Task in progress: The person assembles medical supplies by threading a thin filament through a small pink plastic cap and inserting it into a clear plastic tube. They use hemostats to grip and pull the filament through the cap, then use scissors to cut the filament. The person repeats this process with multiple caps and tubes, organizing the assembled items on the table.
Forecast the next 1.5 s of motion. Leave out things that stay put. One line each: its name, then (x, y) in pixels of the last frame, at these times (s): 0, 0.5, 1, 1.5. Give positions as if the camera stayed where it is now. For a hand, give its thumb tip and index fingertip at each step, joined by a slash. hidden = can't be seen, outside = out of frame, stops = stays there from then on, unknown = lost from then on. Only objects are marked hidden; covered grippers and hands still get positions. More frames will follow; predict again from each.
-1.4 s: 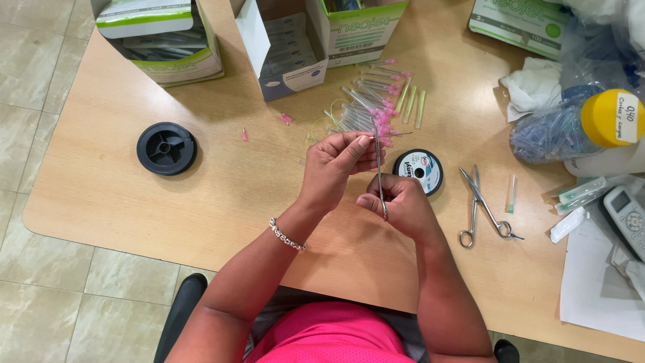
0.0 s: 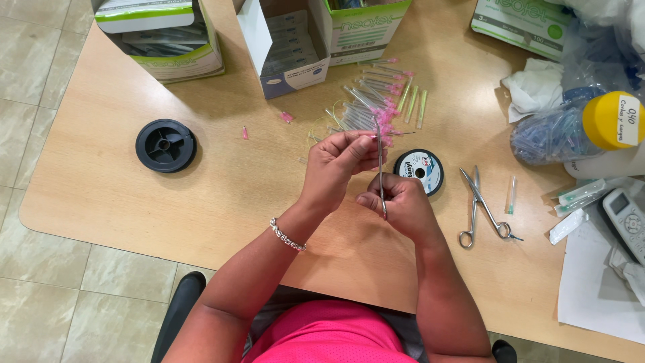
right hand: (357, 197)/(372, 203) (354, 199)/(367, 207) (377, 209)/(372, 219) (348, 194)/(365, 200)

